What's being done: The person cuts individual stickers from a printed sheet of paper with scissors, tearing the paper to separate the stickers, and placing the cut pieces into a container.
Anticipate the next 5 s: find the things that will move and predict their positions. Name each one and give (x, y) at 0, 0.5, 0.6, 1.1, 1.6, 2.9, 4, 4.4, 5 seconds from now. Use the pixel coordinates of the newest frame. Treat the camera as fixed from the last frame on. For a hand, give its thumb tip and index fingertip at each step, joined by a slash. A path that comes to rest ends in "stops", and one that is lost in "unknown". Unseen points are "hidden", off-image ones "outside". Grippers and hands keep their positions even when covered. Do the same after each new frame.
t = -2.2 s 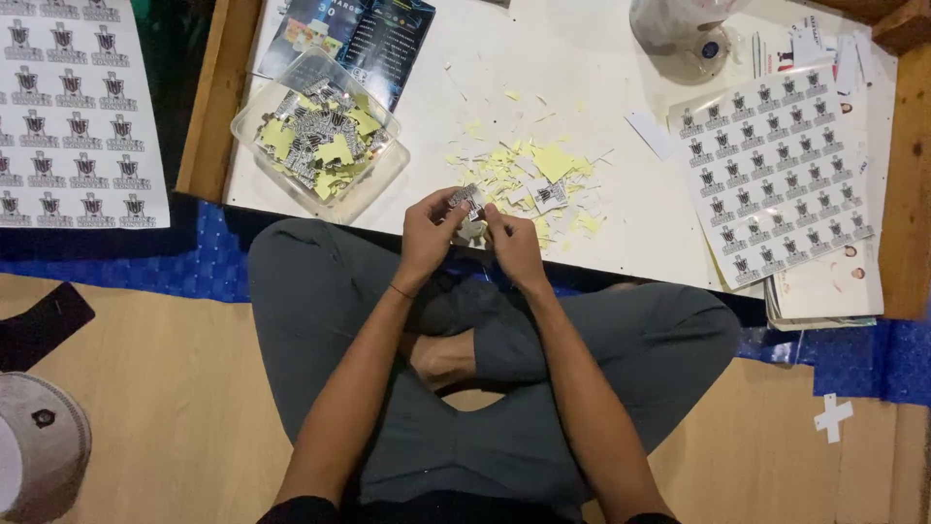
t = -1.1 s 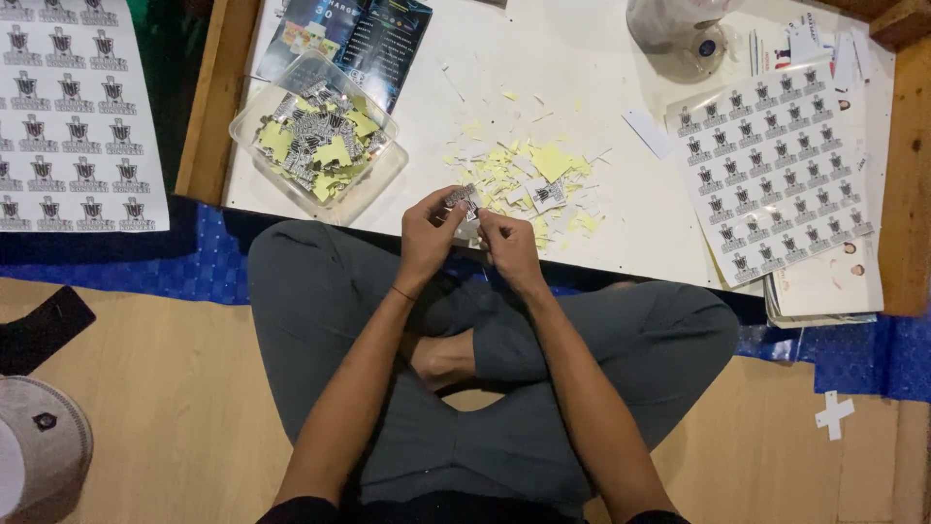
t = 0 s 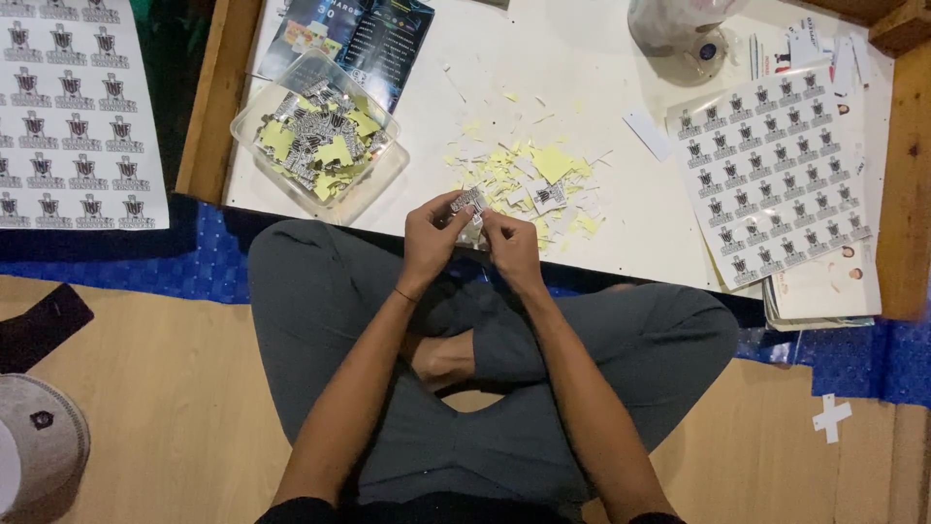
small black snip scissors: (483, 217) (510, 218) (505, 219) (507, 207) (483, 213) (480, 216) (483, 230) stops
left hand: (469, 211)/(464, 193) (471, 223)/(477, 214) (470, 223)/(477, 213) (483, 216)/(481, 218) (469, 203)/(470, 210) (462, 207)/(457, 191) (470, 208)/(465, 201) stops
right hand: (484, 208)/(485, 247) (480, 212)/(488, 207) (482, 210)/(485, 210) (491, 208)/(494, 221) (485, 205)/(473, 235) (487, 211)/(477, 218) (488, 209)/(472, 234) (495, 211)/(473, 216) (493, 209)/(476, 232)

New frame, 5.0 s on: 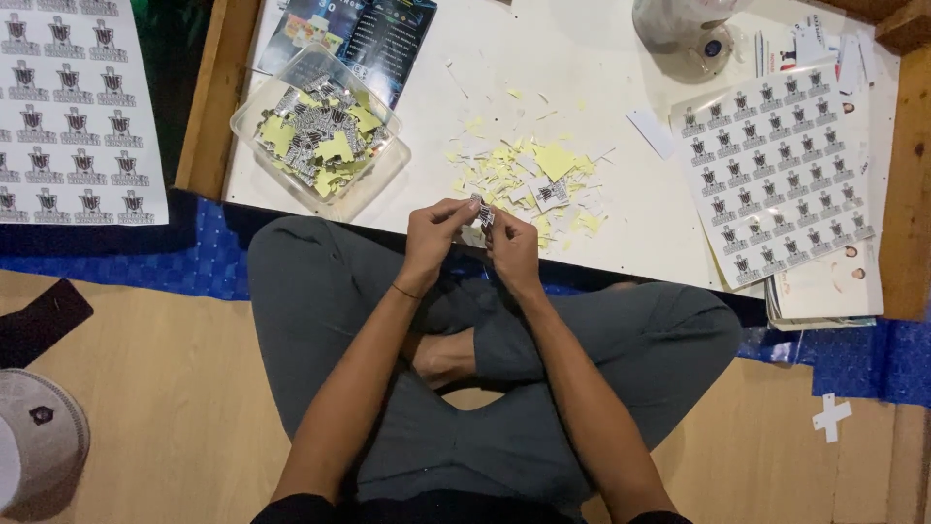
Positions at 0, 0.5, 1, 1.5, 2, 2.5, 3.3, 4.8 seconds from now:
small black snip scissors: (489, 233) (489, 233) (490, 225) (487, 219) (485, 219) (486, 219) (486, 217) (522, 207)
right hand: (496, 208)/(478, 231) (495, 205)/(479, 233) (494, 209)/(476, 225) (488, 207)/(478, 240) (486, 210)/(478, 235) (490, 214)/(476, 226) (489, 213)/(479, 232) (511, 201)/(504, 205)

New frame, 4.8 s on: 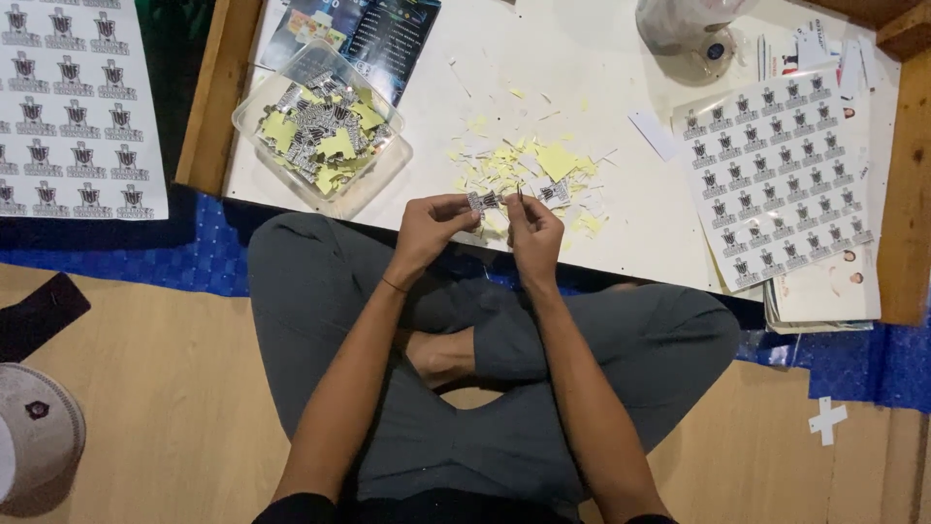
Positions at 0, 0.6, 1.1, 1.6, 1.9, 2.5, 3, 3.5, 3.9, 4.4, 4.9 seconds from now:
small black-and-white printed sticker: (486, 199) (479, 216) (478, 219) (478, 216) (478, 216) stops
small black snip scissors: (522, 204) (511, 213) (489, 213) stops
right hand: (512, 198)/(504, 201) (491, 206)/(491, 211) (501, 203)/(479, 207) (497, 201)/(490, 239) (497, 200)/(490, 239) (494, 204)/(487, 244) (496, 205)/(483, 232) (491, 209)/(484, 229) (494, 209)/(487, 238) (492, 211)/(483, 230) (494, 208)/(487, 241)

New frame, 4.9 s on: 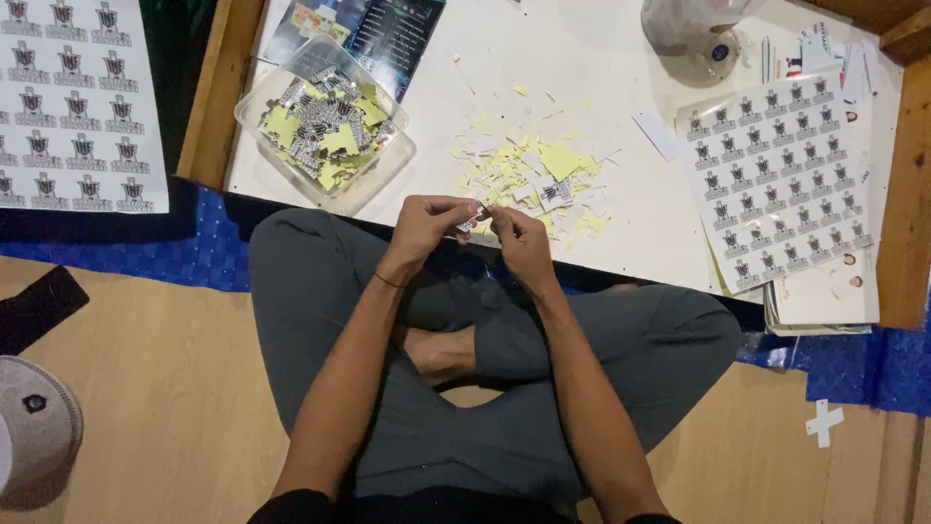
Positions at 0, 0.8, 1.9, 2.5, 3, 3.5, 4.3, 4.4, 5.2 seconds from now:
small black-and-white printed sticker: (473, 218) (471, 222) (457, 236) (459, 233) (467, 222) (474, 199) (471, 184) stops
left hand: (473, 209)/(472, 202) (472, 218)/(473, 210) (463, 229)/(465, 223) (465, 222)/(468, 216) (475, 210)/(472, 205) (475, 195)/(473, 193) stops
right hand: (494, 204)/(486, 237) (492, 211)/(481, 217) (488, 220)/(478, 234) (492, 213)/(482, 217) (475, 221)/(479, 221) (487, 205)/(485, 213) (497, 207)/(476, 212) (494, 204)/(478, 225) (492, 203)/(480, 232)

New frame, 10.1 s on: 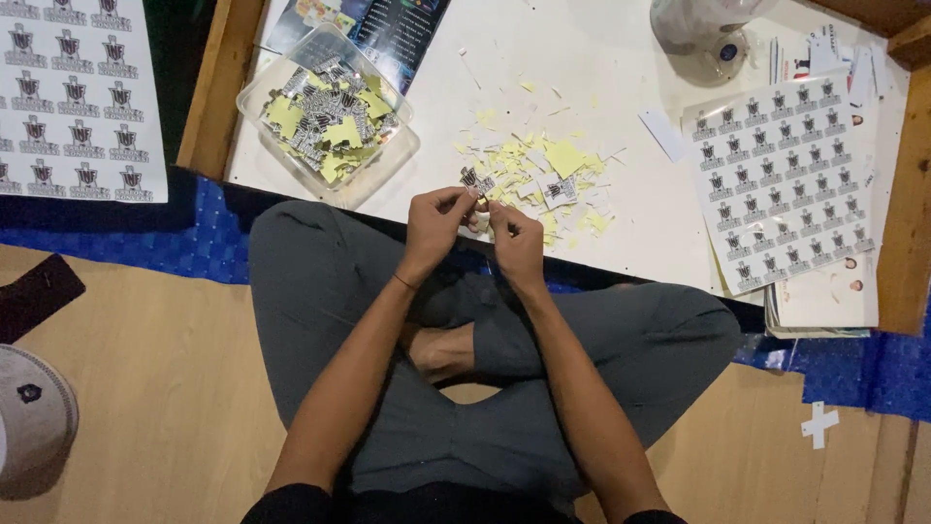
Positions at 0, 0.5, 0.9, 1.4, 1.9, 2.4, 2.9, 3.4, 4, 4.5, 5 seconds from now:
small black snip scissors: (487, 205) (488, 205) (486, 205) (517, 205) (517, 204) (518, 206) (515, 203) (508, 209) (486, 204) stops
left hand: (474, 193)/(480, 199) (477, 196)/(482, 198) (477, 193)/(484, 199) (490, 203)/(488, 210) (485, 203)/(488, 205) (491, 212)/(488, 198) (486, 201)/(485, 209) (486, 200)/(486, 200) (473, 191)/(475, 192) stops
right hand: (494, 201)/(478, 216) (491, 200)/(481, 234) (490, 202)/(477, 217) (505, 199)/(499, 203) (504, 199)/(500, 209) (500, 199)/(499, 213) (501, 199)/(498, 206) (493, 203)/(489, 210) (495, 202)/(476, 214) stops

